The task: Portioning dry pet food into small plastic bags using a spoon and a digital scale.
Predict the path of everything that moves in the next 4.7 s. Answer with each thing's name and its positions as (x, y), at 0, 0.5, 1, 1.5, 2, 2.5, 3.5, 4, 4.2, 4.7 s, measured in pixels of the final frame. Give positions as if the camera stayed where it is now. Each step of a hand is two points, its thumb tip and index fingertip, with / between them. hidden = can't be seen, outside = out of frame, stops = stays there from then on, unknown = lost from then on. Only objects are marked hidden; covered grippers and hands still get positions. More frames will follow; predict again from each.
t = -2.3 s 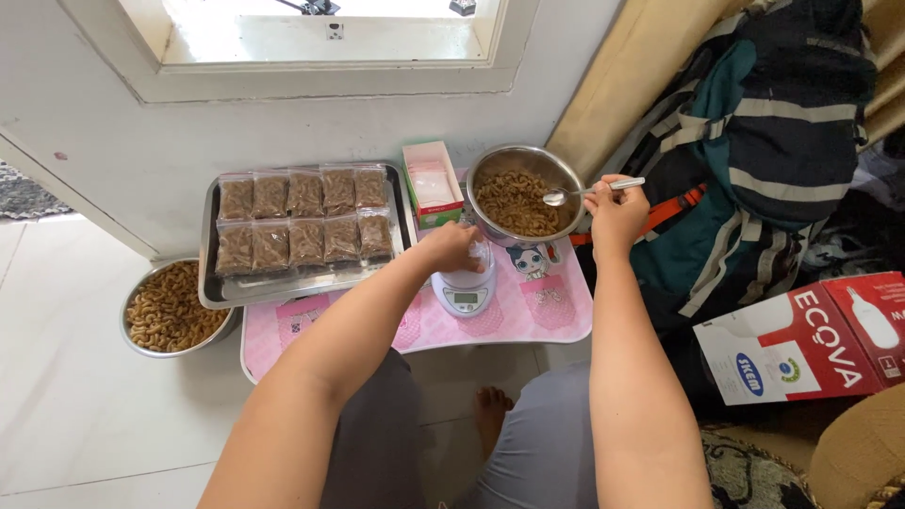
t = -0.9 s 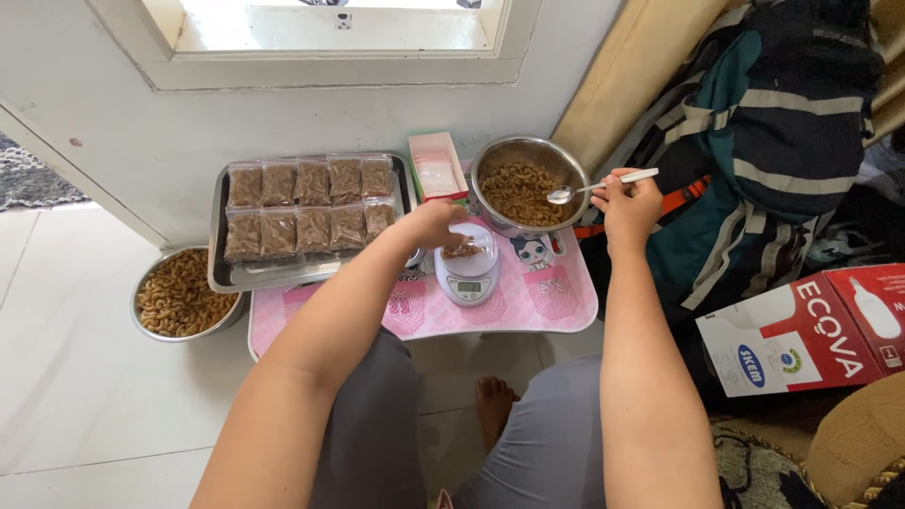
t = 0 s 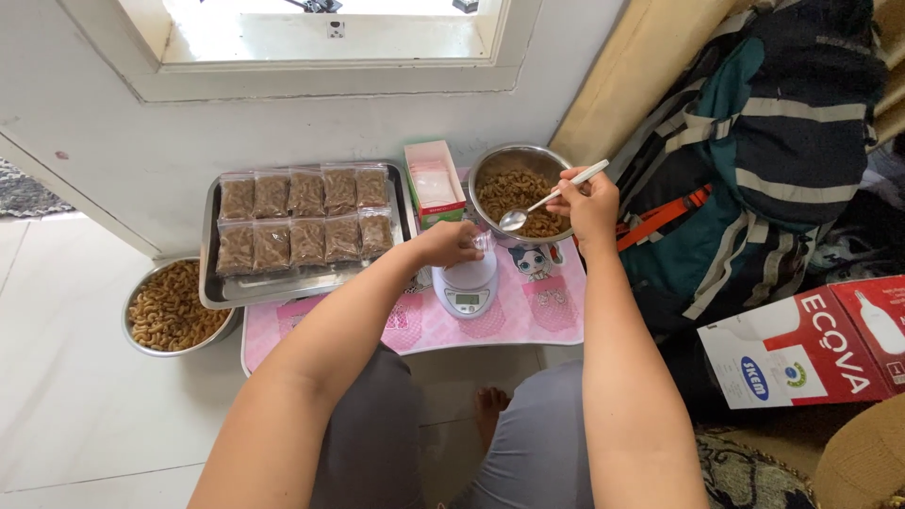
metal spoon with white handle: (554, 195) (526, 198) (539, 206) (586, 186) (593, 189) (601, 193) (598, 198) (546, 201) (520, 194) hidden
small clear zip bag of pet food: (471, 246) (477, 229) (478, 228) (471, 241) (466, 256) (462, 254) (463, 256) (475, 257) (471, 236) (458, 191)
left hand: (484, 260)/(476, 241) (486, 248)/(480, 230) (490, 249)/(483, 228) (477, 255)/(473, 234) (475, 255)/(480, 234) (434, 225)/(436, 204) (453, 245)/(455, 226) (486, 272)/(481, 249) (484, 244)/(482, 238) (455, 172)/(470, 177)
right hand: (567, 179)/(564, 174) (531, 187)/(530, 184) (551, 194)/(553, 193) (595, 181)/(597, 177) (603, 182)/(603, 178) (612, 187)/(611, 181) (609, 190)/(608, 186) (542, 194)/(538, 190) (514, 200)/(517, 194) (498, 212)/(495, 201)

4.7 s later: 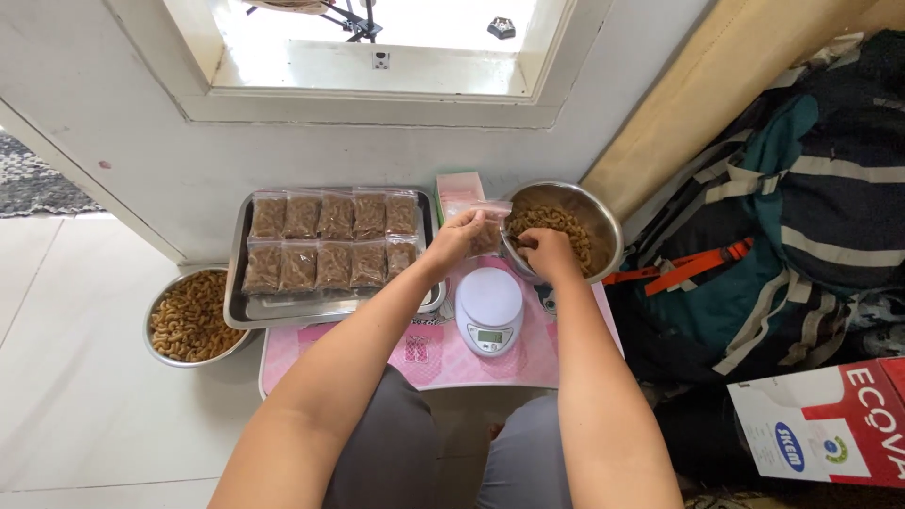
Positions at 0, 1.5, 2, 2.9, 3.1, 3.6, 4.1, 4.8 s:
small clear zip bag of pet food: (485, 229) (527, 216) (525, 220) (524, 216) (521, 213) (522, 218) (523, 225) (533, 219)
left hand: (483, 210)/(497, 215) (526, 209)/(530, 216) (526, 206)/(524, 204) (516, 199)/(514, 191) (513, 197)/(510, 190) (517, 197)/(515, 188) (529, 219)/(519, 193) (521, 206)/(521, 211)
right hand: (523, 251)/(520, 240) (520, 214)/(530, 203) (540, 201)/(538, 203) (551, 202)/(549, 203) (557, 199)/(552, 199) (535, 208)/(538, 207) (530, 214)/(538, 209) (549, 208)/(562, 203)

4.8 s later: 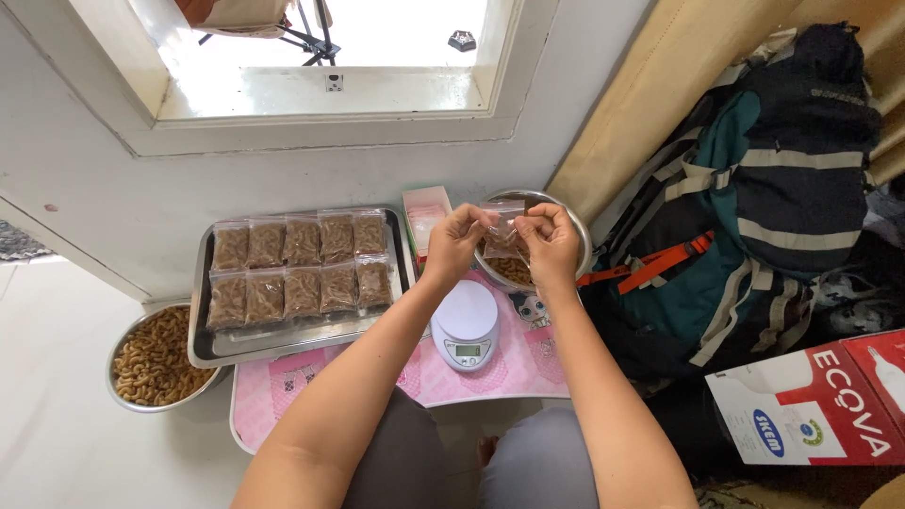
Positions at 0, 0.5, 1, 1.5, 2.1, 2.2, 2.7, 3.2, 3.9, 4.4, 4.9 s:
small clear zip bag of pet food: (502, 230) (499, 235) (498, 236) (495, 242) stops
left hand: (490, 219)/(490, 224) (499, 233)/(499, 215) (503, 232)/(500, 214) (498, 239)/(495, 220) (498, 245)/(495, 224) (493, 246)/(492, 230) (498, 237)/(486, 211) (500, 223)/(495, 222) stops
right hand: (517, 218)/(530, 213) (499, 234)/(530, 207) (504, 230)/(535, 207) (503, 233)/(533, 210) (503, 240)/(502, 237) (503, 239)/(501, 235) (504, 234)/(503, 228) (503, 234)/(501, 229) (501, 229)/(523, 203) (499, 226)/(499, 221) (503, 219)/(504, 219)

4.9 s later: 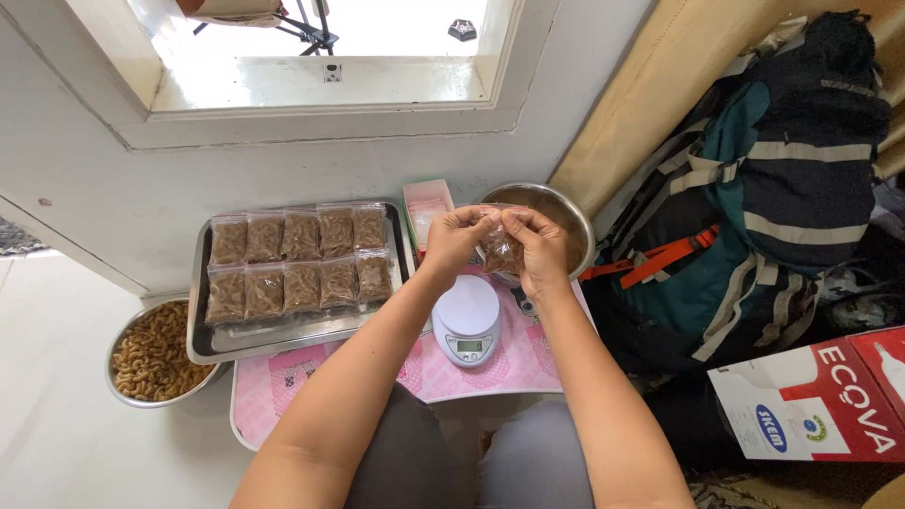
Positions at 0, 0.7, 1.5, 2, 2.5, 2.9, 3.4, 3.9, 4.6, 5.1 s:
small clear zip bag of pet food: (501, 243) (499, 239) (487, 269) (479, 303) (475, 305) (475, 305) (475, 305) (475, 305) (475, 305) (480, 276)
left hand: (501, 214)/(500, 212) (488, 210)/(490, 211) (478, 254)/(475, 244) (469, 295)/(470, 282) (443, 271)/(446, 259) (437, 279)/(442, 269) (446, 286)/(450, 275) (449, 286)/(453, 278) (476, 272)/(471, 267) (479, 270)/(481, 268)
right hand: (504, 214)/(506, 214) (519, 211)/(516, 210) (476, 274)/(484, 258) (476, 312)/(487, 298) (516, 315)/(526, 302) (542, 328)/(550, 315) (533, 329)/(540, 315) (531, 331)/(537, 317) (512, 325)/(514, 312) (493, 269)/(497, 288)

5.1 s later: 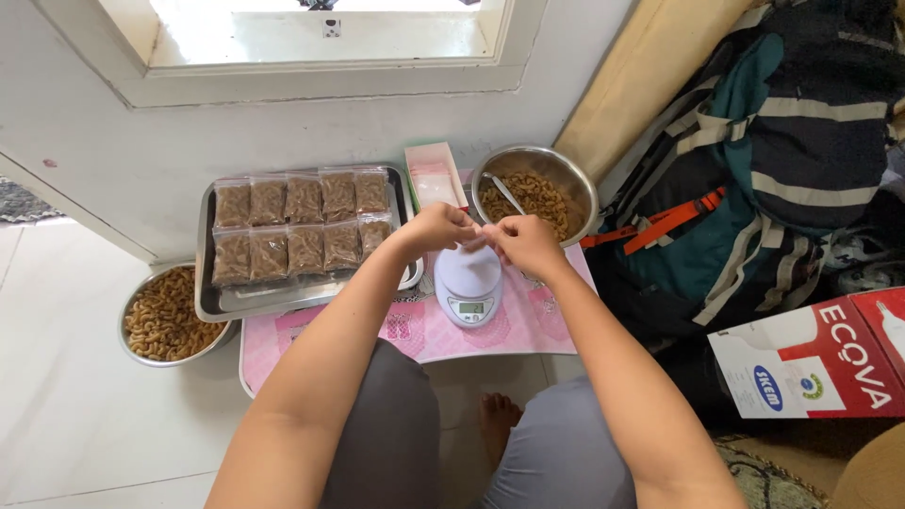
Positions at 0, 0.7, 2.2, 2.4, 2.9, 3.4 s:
metal spoon with white handle: (515, 204) (515, 204) hidden hidden (511, 201) (569, 177)
small clear zip bag of pet food: (474, 240) (476, 233) (480, 209) (475, 204) (468, 192) (478, 202)
left hand: (473, 235)/(476, 233) (474, 215)/(472, 214) (489, 203)/(488, 208) (491, 215)/(483, 209) (482, 198)/(476, 198) (489, 233)/(480, 194)
right hand: (487, 233)/(491, 252) (487, 217)/(489, 228) (483, 202)/(484, 186) (483, 207)/(482, 185) (519, 219)/(523, 208) (577, 168)/(577, 162)

